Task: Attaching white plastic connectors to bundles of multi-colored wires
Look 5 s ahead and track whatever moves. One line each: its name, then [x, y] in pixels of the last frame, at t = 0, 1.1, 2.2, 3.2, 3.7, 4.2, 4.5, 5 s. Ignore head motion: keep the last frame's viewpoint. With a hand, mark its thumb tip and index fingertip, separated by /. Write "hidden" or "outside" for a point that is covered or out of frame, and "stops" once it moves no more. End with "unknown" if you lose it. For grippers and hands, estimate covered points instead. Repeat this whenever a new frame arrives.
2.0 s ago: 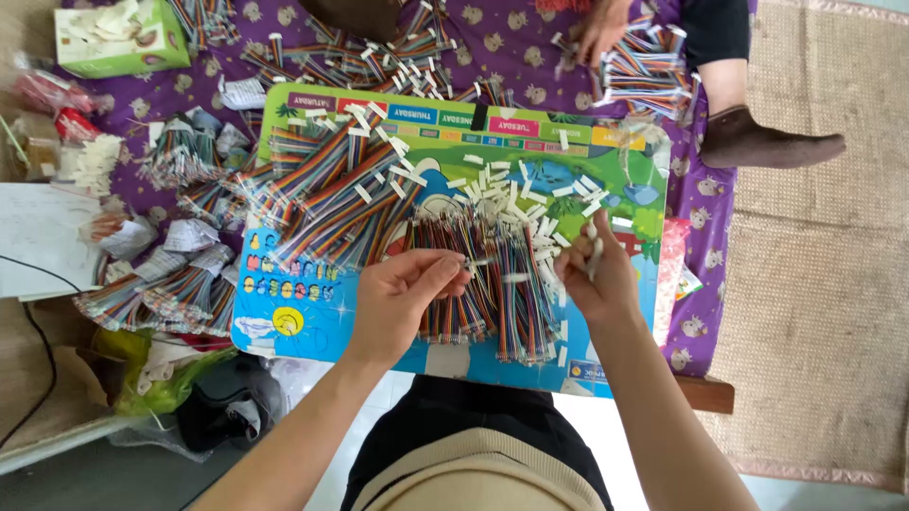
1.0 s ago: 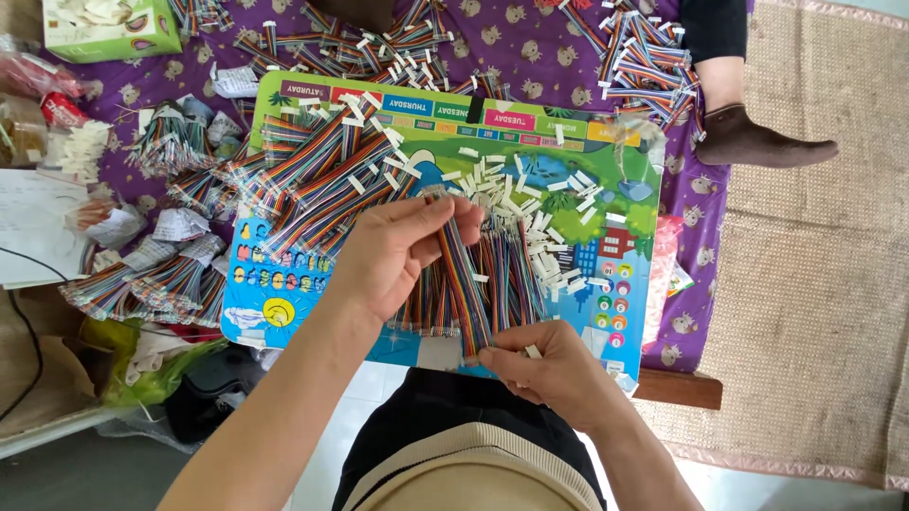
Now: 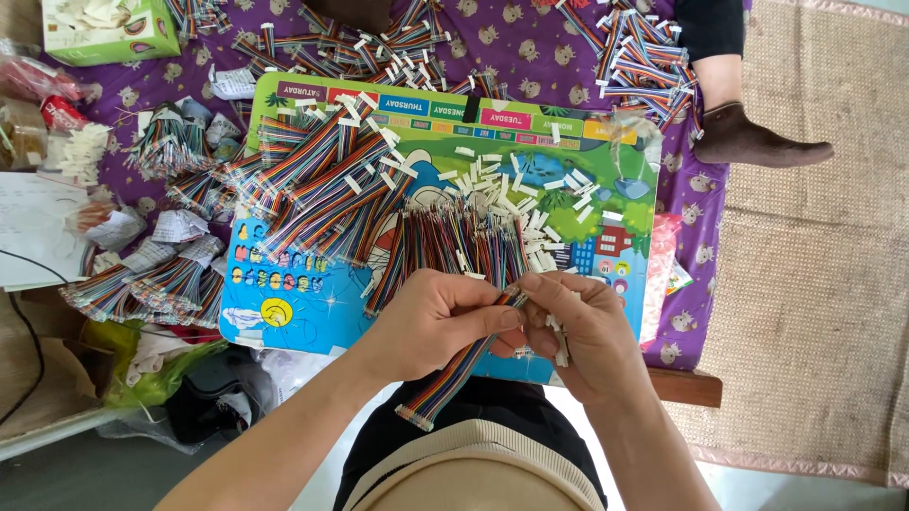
rainbow ribbon cable: [462, 362] [455, 363] [447, 368] [435, 357] [439, 374] [437, 350] [432, 355] [427, 350]
handful of white connectors: [558, 342] [562, 346] [553, 349] [535, 346] [535, 340] [538, 343] stops
left hand: [523, 317]/[521, 341] [516, 319]/[516, 330] [506, 327]/[507, 339] [488, 311]/[496, 320] [489, 346]/[500, 349] [490, 324]/[496, 331] [490, 336]/[490, 354] [491, 347]/[486, 365]
right hand: [528, 279]/[519, 292] [517, 296]/[508, 302] [516, 295]/[503, 307] [528, 274]/[488, 287] [516, 302]/[498, 293] [507, 309]/[492, 296] [502, 315]/[500, 320] [502, 330]/[497, 325]

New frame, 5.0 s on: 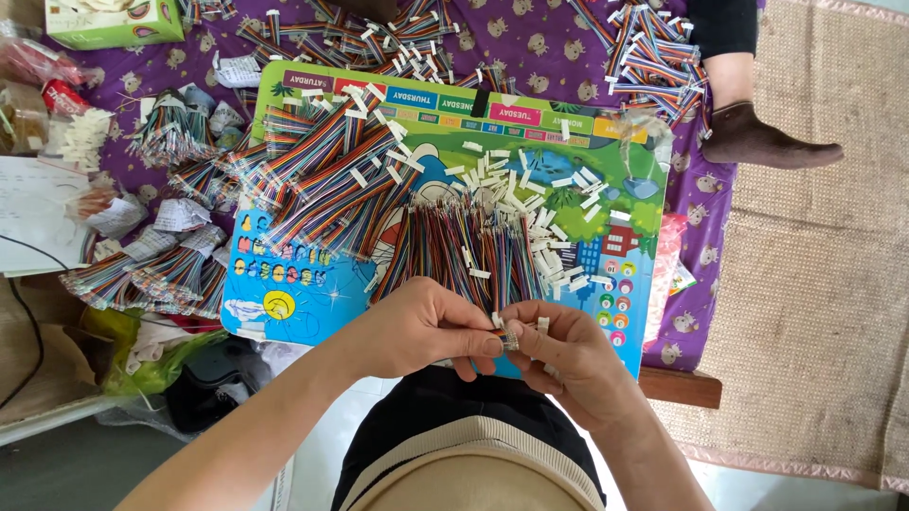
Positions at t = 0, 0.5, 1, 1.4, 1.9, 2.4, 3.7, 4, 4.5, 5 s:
rainbow ribbon cable: [433, 348] [424, 354] [428, 356] [428, 355] [424, 360] [418, 358] [411, 348] [420, 347] [418, 344] hidden
handful of white connectors: [547, 348] [561, 356] [560, 342] [555, 343] [553, 340] [547, 353] [544, 346] [546, 341] [548, 338] [571, 342]
white plastic connector: [511, 332] [511, 341] [513, 348] [514, 350] [512, 342] [503, 350] [503, 345] [506, 343] [508, 339] hidden
left hand: [500, 347]/[493, 365] [494, 354]/[485, 371] [500, 361]/[485, 376] [505, 357]/[489, 371] [500, 357]/[478, 370] [485, 357]/[470, 383] [498, 339]/[481, 372] [487, 351]/[466, 366] [502, 343]/[471, 357] [487, 346]/[508, 296]
right hand: [509, 330]/[504, 323] [521, 345]/[505, 326] [522, 351]/[512, 338] [519, 353]/[517, 343] [513, 344]/[517, 339] [501, 352]/[504, 355] [504, 346]/[506, 342] [509, 344]/[509, 336] [510, 341]/[512, 336] [555, 305]/[544, 322]

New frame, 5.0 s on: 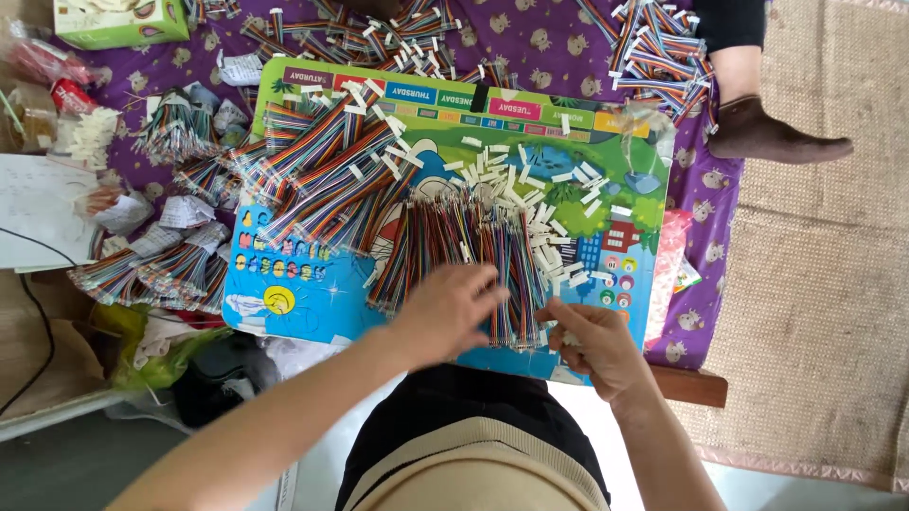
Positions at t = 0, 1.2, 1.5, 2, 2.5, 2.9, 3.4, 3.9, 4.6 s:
rainbow ribbon cable: [523, 284] [484, 276] [471, 351] [464, 359] [464, 371] [459, 357] [455, 362] [449, 368] [430, 359]
handful of white connectors: [568, 338] [557, 356] hidden hidden hidden [569, 346] [567, 354] [560, 342] hidden
left hand: [484, 342]/[505, 291] [494, 245]/[511, 252] [549, 307]/[530, 334] [532, 317]/[537, 326] [536, 326]/[543, 340] [521, 315]/[526, 328] [519, 324]/[528, 335] [515, 340]/[520, 355] [500, 342]/[507, 353]
right hand: [552, 300]/[542, 318] [510, 352]/[509, 373] [552, 274]/[530, 283] [553, 285]/[567, 344] [547, 290]/[569, 331] [565, 279]/[516, 281] [538, 300]/[552, 341] [535, 316]/[523, 310] [516, 330]/[513, 321]

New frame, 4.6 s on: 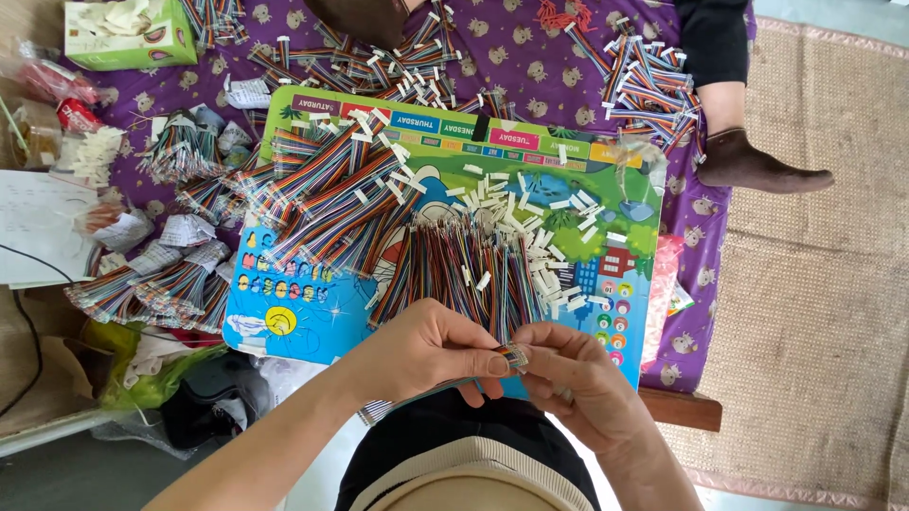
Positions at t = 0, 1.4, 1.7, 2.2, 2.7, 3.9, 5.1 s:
rainbow ribbon cable: [438, 383] [411, 381] [411, 381] [418, 381] [428, 390] [428, 379] [427, 351]
handful of white connectors: hidden [545, 370] [546, 368] [548, 369] [553, 368] [560, 384] [564, 387]
white plastic connector: hidden [505, 373] [507, 373] [510, 375] [516, 365] [517, 368] [524, 361]
left hand: [507, 368]/[513, 379] [490, 393]/[473, 399] [493, 393]/[476, 400] [496, 396]/[481, 399] [511, 380]/[496, 397] [505, 354]/[486, 392] [499, 375]/[500, 370]
right hand: [520, 355]/[517, 346] [515, 376]/[509, 367] [513, 374]/[509, 365] [517, 378]/[517, 367] [519, 366]/[520, 362] [521, 368]/[518, 363] [528, 361]/[529, 357]

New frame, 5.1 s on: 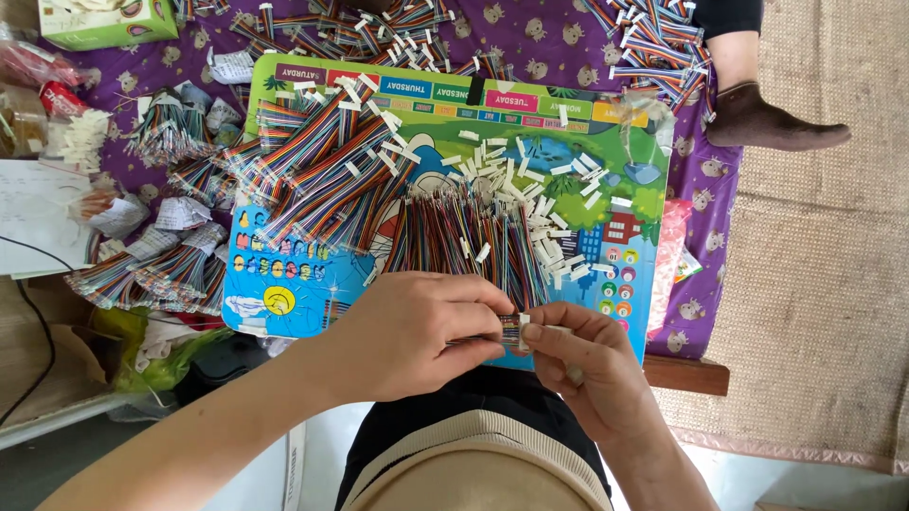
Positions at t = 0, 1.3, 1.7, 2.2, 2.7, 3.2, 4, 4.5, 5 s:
rainbow ribbon cable: [423, 324] [414, 328] [412, 328] [411, 335] [411, 336] [412, 328] [425, 333] [421, 370] [435, 344]
handful of white connectors: [565, 355] [546, 337] [548, 337] [544, 340] [546, 341] [549, 340] [548, 338] [552, 346] [556, 339]
white plastic connector: [524, 331] [512, 336] [512, 337] [512, 341] [510, 342] [511, 335] [514, 332] [515, 353] [519, 339]
left hand: [497, 345]/[497, 340] [491, 337]/[473, 342] [496, 329]/[479, 337] [490, 327]/[472, 333] [501, 331]/[490, 329] [496, 332]/[475, 343] [498, 339]/[486, 359] [499, 347]/[477, 363] [501, 325]/[485, 341]
right hand: [529, 330]/[529, 327] [517, 338]/[513, 327] [517, 340]/[510, 329] [518, 345]/[509, 335] [515, 346]/[508, 335] [509, 339]/[515, 338] [517, 333]/[518, 333] [520, 355]/[510, 344] [522, 341]/[519, 336]

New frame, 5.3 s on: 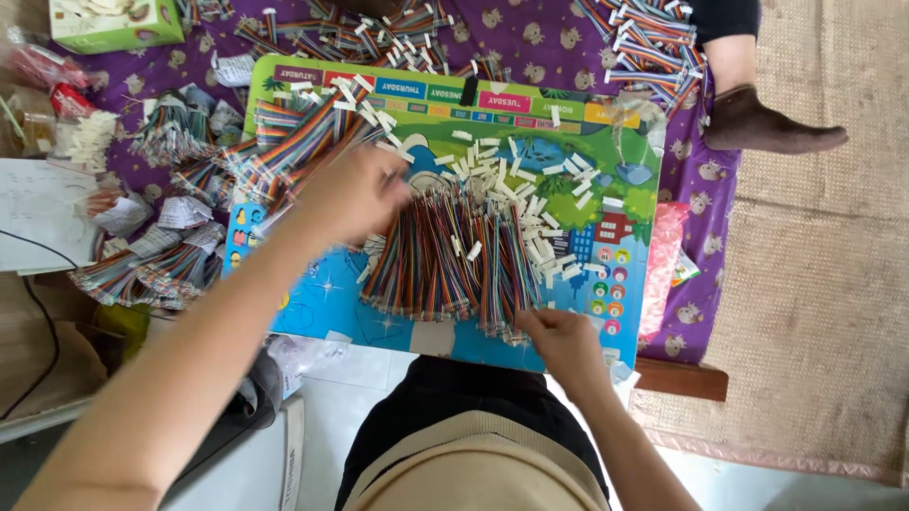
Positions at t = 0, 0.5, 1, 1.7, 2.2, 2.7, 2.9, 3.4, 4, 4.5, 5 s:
rainbow ribbon cable: hidden [500, 269] [487, 279] [468, 297] [458, 361] [456, 358] [459, 364] [456, 381] [453, 387] [448, 386] [444, 378]
handful of white connectors: [539, 340] [538, 349] [540, 351] [531, 372] hidden hidden hidden hidden hidden hidden hidden
left hand: [403, 192]/[401, 186] [498, 320]/[488, 338] [500, 296]/[521, 309] [457, 219]/[476, 227] [526, 311]/[515, 335] [515, 300]/[513, 321] [519, 310]/[516, 329] [526, 335]/[504, 354] [520, 347]/[519, 353] [520, 346]/[517, 356] [515, 326]/[497, 348]
right hand: [519, 314]/[521, 330] [510, 313]/[514, 333] [497, 343]/[525, 376] [488, 367]/[512, 400] [535, 278]/[520, 286] [533, 292]/[515, 279] [528, 289]/[515, 282] [526, 288]/[512, 308] [527, 295]/[521, 324] [531, 295]/[527, 331] [521, 293]/[492, 300]

